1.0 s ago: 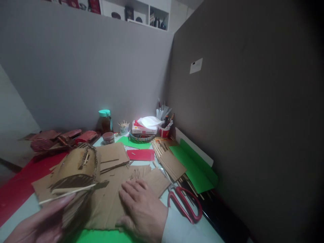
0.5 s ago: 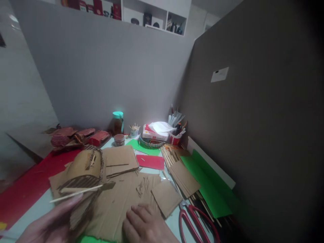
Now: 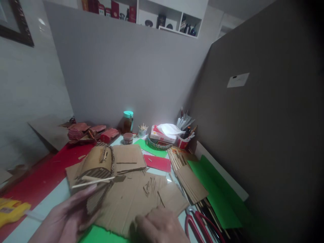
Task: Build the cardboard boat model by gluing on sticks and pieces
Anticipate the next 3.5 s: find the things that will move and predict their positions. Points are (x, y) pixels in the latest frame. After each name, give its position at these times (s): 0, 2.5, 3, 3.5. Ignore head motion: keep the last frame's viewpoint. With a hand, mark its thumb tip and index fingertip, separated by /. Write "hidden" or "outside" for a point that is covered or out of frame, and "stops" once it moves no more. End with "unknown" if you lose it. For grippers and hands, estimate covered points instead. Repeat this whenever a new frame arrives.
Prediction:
cardboard boat model: (96, 173) (127, 195) (139, 214) (145, 218)
left hand: (101, 188)/(92, 187) (127, 219)/(119, 216) (136, 226)/(139, 221) (130, 219)/(130, 204)

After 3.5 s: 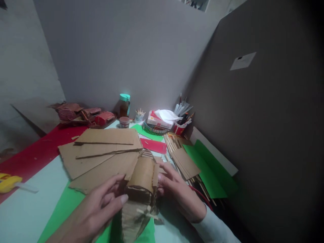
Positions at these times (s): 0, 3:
left hand: (127, 187)/(127, 177) (119, 175)/(115, 180)
right hand: (154, 174)/(151, 164) (175, 161)/(168, 160)

